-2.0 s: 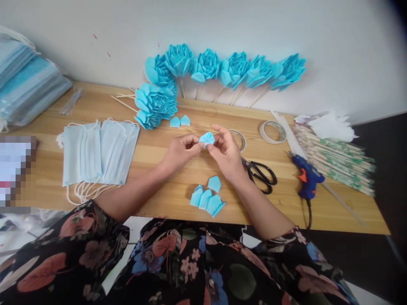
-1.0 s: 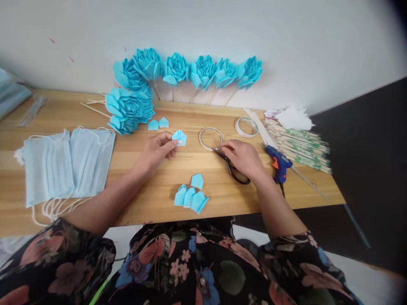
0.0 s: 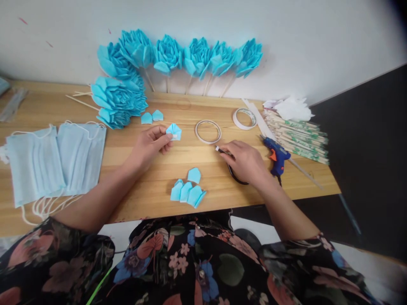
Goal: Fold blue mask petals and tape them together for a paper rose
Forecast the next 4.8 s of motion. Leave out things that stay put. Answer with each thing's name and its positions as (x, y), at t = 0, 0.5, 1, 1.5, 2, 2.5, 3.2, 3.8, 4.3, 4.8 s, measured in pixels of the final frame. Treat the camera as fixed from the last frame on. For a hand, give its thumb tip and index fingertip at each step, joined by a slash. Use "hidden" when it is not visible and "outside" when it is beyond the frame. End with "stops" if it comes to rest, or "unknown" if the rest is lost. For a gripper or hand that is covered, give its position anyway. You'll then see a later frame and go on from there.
folded blue petal: (174, 132) (174, 132) (181, 139) (181, 141) (181, 142) (182, 142) (186, 142) stops
small white tape piece: (218, 149) (216, 148) (226, 140) (187, 138) (187, 141) hidden hidden hidden hidden hidden
left hand: (175, 135)/(170, 138) (175, 135)/(168, 138) (185, 142)/(181, 147) (184, 143)/(182, 151) (184, 144)/(182, 152) (183, 145)/(180, 154) (184, 145)/(180, 155) (183, 149)/(177, 154) stops
right hand: (222, 153)/(220, 151) (221, 149)/(219, 154) (228, 141)/(228, 144) (193, 140)/(186, 141) (194, 142)/(187, 143) (192, 144)/(185, 143) (189, 143)/(184, 131) (193, 140)/(184, 131) (194, 138)/(187, 129) (186, 151)/(180, 135)

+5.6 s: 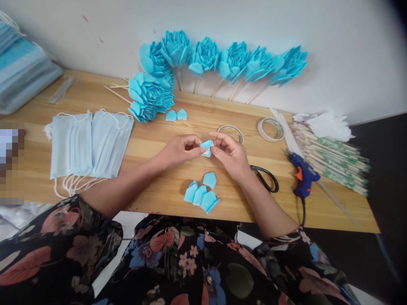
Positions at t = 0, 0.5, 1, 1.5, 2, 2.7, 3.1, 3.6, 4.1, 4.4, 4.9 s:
right hand: (210, 147)/(207, 135) (210, 146)/(208, 134) (205, 152)/(203, 135) (206, 152)/(202, 135) (206, 153)/(201, 136) (211, 148)/(206, 135) (208, 147)/(205, 135) (209, 146)/(206, 134) (208, 149)/(205, 134) (207, 151)/(205, 134) (204, 154)/(200, 137)

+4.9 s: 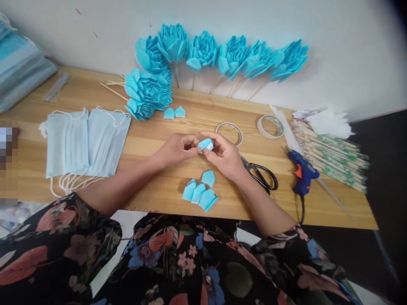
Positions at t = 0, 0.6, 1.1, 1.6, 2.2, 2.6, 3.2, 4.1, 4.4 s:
folded blue petal: (205, 145) (204, 144) (206, 144) (206, 140) (203, 132) (197, 123) (198, 109) (194, 114) (191, 115)
left hand: (201, 151)/(194, 153) (202, 149)/(194, 150) (201, 149)/(197, 150) (201, 144)/(195, 148) (201, 138)/(194, 144) (196, 129)/(189, 139) (201, 138)/(196, 145) (201, 143)/(197, 149) (180, 126)/(180, 132)
right hand: (202, 152)/(199, 135) (208, 145)/(205, 131) (214, 140)/(209, 130) (207, 146)/(205, 130) (202, 140)/(203, 128) (198, 135)/(200, 131) (205, 115)/(203, 117) (201, 114)/(192, 103) (197, 110)/(185, 100)

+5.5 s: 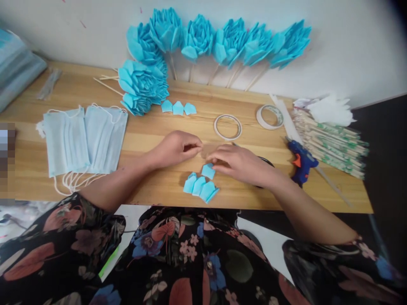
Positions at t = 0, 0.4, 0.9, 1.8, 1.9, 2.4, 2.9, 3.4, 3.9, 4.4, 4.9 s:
folded blue petal: (208, 171) (204, 148) (196, 129) (198, 129) (198, 129) (200, 129) (197, 139) (197, 147) stops
black scissors: (262, 168) (262, 168) (262, 168) (262, 168) (262, 168) (262, 168) (262, 168) (262, 168) (262, 168) (262, 168) (251, 164)
left hand: (201, 149)/(199, 154) (197, 141)/(203, 139) (193, 132)/(193, 130) (199, 130)/(190, 134) (199, 129)/(189, 134) (198, 130)/(191, 136) (193, 132)/(191, 136) (196, 140)/(193, 144) (192, 138)/(187, 146) (197, 134)/(199, 135) (221, 135)/(221, 136)
right hand: (213, 166)/(208, 166) (210, 146)/(208, 143) (204, 124)/(199, 122) (201, 134)/(204, 135) (203, 132)/(200, 129) (199, 135)/(197, 120) (201, 144)/(192, 126) (202, 151)/(190, 125) (240, 149)/(233, 129) (264, 169)/(256, 156) (258, 170)/(251, 157)

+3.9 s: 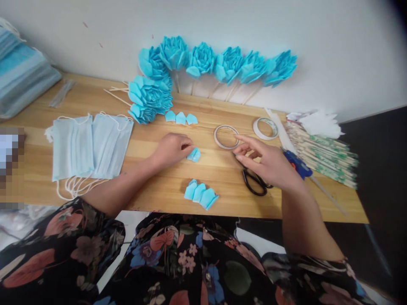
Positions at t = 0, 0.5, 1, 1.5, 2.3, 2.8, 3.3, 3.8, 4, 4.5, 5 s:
thin white tape roll: (226, 136) (226, 136) (230, 136) (243, 134) (226, 137) (208, 138) (203, 140) (199, 135) (198, 134) (198, 132) (193, 124)
black scissors: (250, 175) (250, 175) (248, 171) (250, 173) (250, 178) (250, 178) (250, 178) (249, 171) (248, 171) (248, 174) (232, 172)
left hand: (193, 146)/(189, 154) (199, 142)/(200, 144) (221, 144)/(221, 145) (238, 139)/(229, 136) (210, 142)/(212, 148) (193, 139)/(194, 147) (191, 141)/(187, 148) (187, 139)/(185, 146) (186, 142)/(186, 150) (191, 147)/(191, 150) (185, 141)/(189, 144)
right hand: (239, 157)/(232, 138) (262, 177)/(254, 165) (256, 178)/(249, 165) (256, 178)/(250, 167) (242, 135)/(229, 120) (221, 134)/(210, 120) (220, 135)/(211, 123) (260, 173)/(258, 164) (253, 175)/(253, 164) (243, 177)/(246, 154) (252, 194)/(208, 164)

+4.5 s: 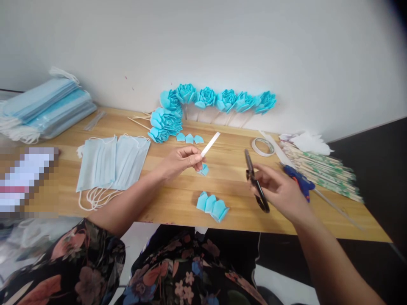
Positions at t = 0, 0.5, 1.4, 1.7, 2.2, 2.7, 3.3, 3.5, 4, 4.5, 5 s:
thin white tape roll: (210, 145) (206, 138) (207, 139) (211, 141) (214, 141) (210, 140) (205, 138) (208, 141) (212, 143) stops
black scissors: (254, 180) (241, 171) (225, 166) (224, 168) (224, 167) (222, 171) (226, 166) (225, 168) (226, 167) (225, 168) (228, 166)
left hand: (205, 156)/(202, 161) (201, 151)/(201, 156) (202, 154)/(202, 155) (206, 160)/(205, 159) (208, 162)/(207, 161) (205, 152)/(202, 156) (199, 148)/(201, 157) (203, 150)/(201, 160) (208, 156)/(202, 162) (208, 156)/(202, 163) (205, 154)/(201, 158)
right hand: (250, 184)/(249, 165) (260, 186)/(219, 171) (228, 173)/(207, 175) (223, 174)/(205, 175) (221, 170)/(205, 174) (217, 181)/(206, 181) (227, 171)/(209, 174) (225, 171)/(210, 176) stops

